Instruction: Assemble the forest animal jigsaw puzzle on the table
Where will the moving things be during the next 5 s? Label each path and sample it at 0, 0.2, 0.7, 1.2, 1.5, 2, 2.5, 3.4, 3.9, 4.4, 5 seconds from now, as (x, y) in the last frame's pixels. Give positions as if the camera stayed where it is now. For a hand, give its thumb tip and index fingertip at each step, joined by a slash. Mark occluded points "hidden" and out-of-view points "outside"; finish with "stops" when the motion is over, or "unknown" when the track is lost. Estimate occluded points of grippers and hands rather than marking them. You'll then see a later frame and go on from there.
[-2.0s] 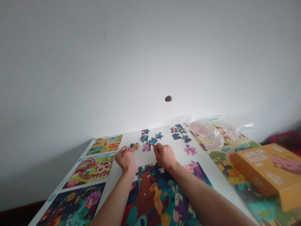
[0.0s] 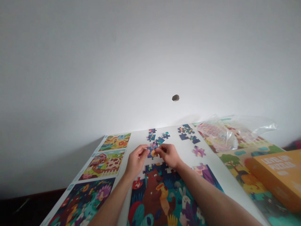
pink flower puzzle piece: (199, 151) (199, 151) (199, 151) (199, 151) (199, 151) (199, 151) (199, 151) (199, 151) (199, 151) (193, 147) (192, 147)
left hand: (149, 151)/(149, 148) (150, 153)/(151, 146) (149, 150)/(151, 146) (149, 152)/(151, 146) (149, 151)/(151, 146) (146, 149)/(149, 145) (143, 150)/(143, 145) (156, 164)/(157, 154) (156, 164)/(156, 153) (145, 154)/(150, 148) (147, 154)/(150, 148)
right hand: (156, 149)/(157, 155) (157, 147)/(158, 154) (157, 149)/(159, 154) (159, 149)/(160, 150) (158, 149)/(160, 150) (156, 149)/(157, 151) (156, 153)/(155, 154) (162, 149)/(161, 148) (165, 147)/(177, 140) (165, 149)/(174, 141) (159, 155)/(157, 147)

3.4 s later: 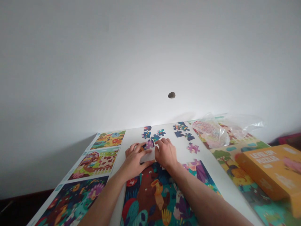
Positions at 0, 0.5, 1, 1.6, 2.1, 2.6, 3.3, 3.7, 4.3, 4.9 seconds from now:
pink flower puzzle piece: (193, 148) (193, 148) (187, 144) stops
dark purple edge puzzle piece: (148, 128) (148, 128) (148, 128) (148, 128) (148, 128) (146, 129) (140, 141) (138, 144) (140, 148) (141, 149)
blue and teal edge puzzle piece: (147, 134) (147, 134) (147, 134) (147, 134) (147, 134) (144, 134) (161, 142) (167, 137) stops
left hand: (152, 161)/(152, 151) (151, 161)/(151, 150) (140, 151)/(145, 145) (142, 151)/(145, 146) (150, 160)/(149, 146) (146, 156)/(147, 145) (136, 154)/(141, 142) (131, 154)/(141, 146) (136, 152)/(142, 147) (138, 150)/(141, 146)
right hand: (158, 146)/(156, 145) (160, 144)/(172, 137) (160, 147)/(169, 138) (154, 152)/(152, 144) (153, 153)/(152, 142) (142, 138)/(145, 131) (143, 152)/(140, 143) (142, 162)/(144, 150) (148, 159)/(143, 150) (146, 157)/(143, 148)

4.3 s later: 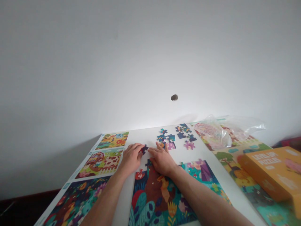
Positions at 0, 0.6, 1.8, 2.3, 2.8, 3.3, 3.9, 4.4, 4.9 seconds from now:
dark purple edge puzzle piece: (144, 149) (145, 149) (143, 162) stops
left hand: (140, 153)/(145, 148) (142, 151)/(144, 147) (142, 159)/(140, 161) (141, 159)/(140, 162) (141, 160)/(141, 161) (143, 162)/(142, 161) (143, 157)/(140, 158) (144, 155)/(143, 155) (143, 155)/(144, 156)
right hand: (152, 159)/(147, 150) (150, 157)/(147, 148) (145, 166)/(148, 161) (145, 167)/(147, 161) (150, 168)/(141, 168) (152, 168)/(142, 168) (145, 165)/(146, 168) (149, 162)/(146, 157) (163, 171)/(169, 164)

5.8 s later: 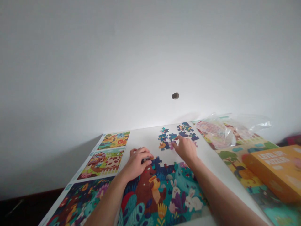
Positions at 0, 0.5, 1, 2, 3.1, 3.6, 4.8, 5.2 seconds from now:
navy puzzle piece with orange figure: (164, 146) (164, 146) (162, 147) (157, 144) (157, 144) (156, 145) (150, 143) (139, 141)
pink and navy puzzle piece: (172, 144) (171, 143) hidden hidden (165, 149) (166, 150) (160, 146) (150, 140)
pink flower puzzle piece: (192, 144) (192, 144) (192, 144) (192, 144) hidden (172, 143) (172, 146) (172, 146)
navy and teal puzzle piece: (194, 137) (194, 137) (194, 137) (194, 137) hidden hidden hidden (177, 138)
left hand: (151, 161)/(154, 159) (155, 165)/(161, 159) (148, 154)/(156, 149) (158, 163)/(160, 152) (159, 166)/(161, 152) (162, 171)/(166, 156) (160, 168)/(160, 152) (160, 168)/(161, 152)
right hand: (175, 142)/(177, 141) (168, 146)/(170, 141) (167, 149)/(166, 144) (169, 146)/(167, 138) (171, 140)/(175, 132) (174, 138)/(180, 132) (176, 137)/(181, 128) (179, 138)/(178, 138)

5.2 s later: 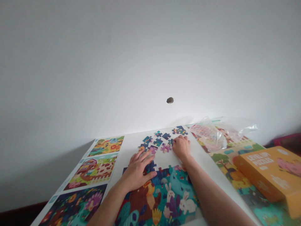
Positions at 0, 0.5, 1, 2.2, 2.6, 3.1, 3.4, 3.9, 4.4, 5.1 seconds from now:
pink flower puzzle piece: (166, 148) (166, 148) (166, 148) (153, 149) (148, 147) stops
navy and teal puzzle piece: (171, 143) (165, 147) (165, 147) (165, 147) (162, 149) (157, 149) stops
navy puzzle piece with orange spots: (176, 131) (176, 131) (176, 131) hidden hidden (168, 148) (165, 154) (156, 162) stops
left hand: (154, 174)/(155, 157) (154, 172)/(158, 159) (154, 171)/(160, 163) (151, 166)/(153, 155) (152, 168)/(159, 164) (150, 166)/(153, 158) (151, 167)/(154, 155) (151, 168)/(154, 155) (152, 168)/(153, 158) (151, 168)/(154, 159)
right hand: (174, 142)/(172, 142) (170, 141)/(176, 133) (171, 140)/(176, 134) (170, 149)/(167, 147) (167, 151)/(163, 149) (172, 153)/(168, 145) (168, 155)/(162, 146) (157, 159)/(155, 155) (159, 158)/(162, 161) (159, 157)/(164, 163)

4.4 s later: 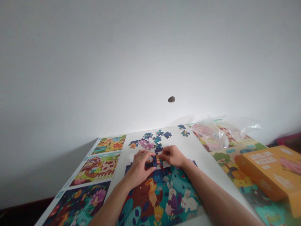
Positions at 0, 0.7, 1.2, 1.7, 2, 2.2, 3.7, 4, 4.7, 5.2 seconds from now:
left hand: (154, 166)/(155, 156) (153, 166)/(155, 157) (149, 163)/(156, 158) (147, 164)/(157, 166) (147, 164)/(158, 167) (147, 164)/(158, 167) (148, 165)/(158, 170) (148, 165)/(157, 171) (147, 164)/(157, 169) (145, 164)/(156, 169)
right hand: (160, 156)/(164, 159) (161, 156)/(165, 161) (160, 157)/(164, 160) (160, 157)/(165, 160) (160, 157)/(165, 160) (160, 157)/(165, 160) (158, 165)/(161, 154) (158, 170)/(159, 153) (163, 157)/(159, 151) (162, 167)/(158, 154)

